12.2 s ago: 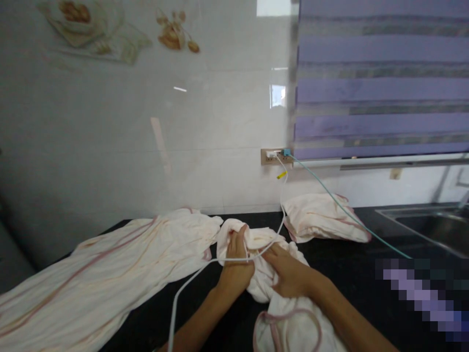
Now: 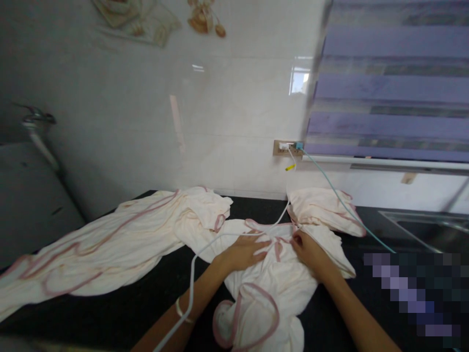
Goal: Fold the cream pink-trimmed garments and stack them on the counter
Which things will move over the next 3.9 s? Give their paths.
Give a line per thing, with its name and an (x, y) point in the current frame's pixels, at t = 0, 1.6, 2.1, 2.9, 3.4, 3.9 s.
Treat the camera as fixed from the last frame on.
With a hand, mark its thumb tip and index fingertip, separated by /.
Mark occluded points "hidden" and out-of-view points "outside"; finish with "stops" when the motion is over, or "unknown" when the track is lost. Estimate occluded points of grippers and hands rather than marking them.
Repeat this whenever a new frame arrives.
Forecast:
cream pink-trimmed button shirt: (270, 279) (268, 276) (269, 277) (270, 277) (267, 277) (267, 288)
left hand: (264, 255)/(270, 242) (266, 250)/(262, 232) (272, 238)/(275, 225) (290, 274)/(295, 257) (265, 328)/(260, 314) unknown
right hand: (293, 240)/(292, 241) (283, 244)/(287, 231) (296, 233)/(298, 223) unknown

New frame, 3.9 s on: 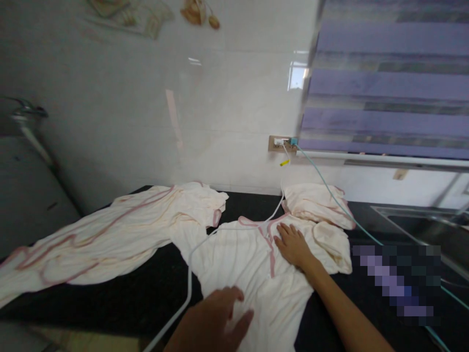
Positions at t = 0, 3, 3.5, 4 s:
cream pink-trimmed button shirt: (260, 279) (265, 284) (263, 285) (263, 288)

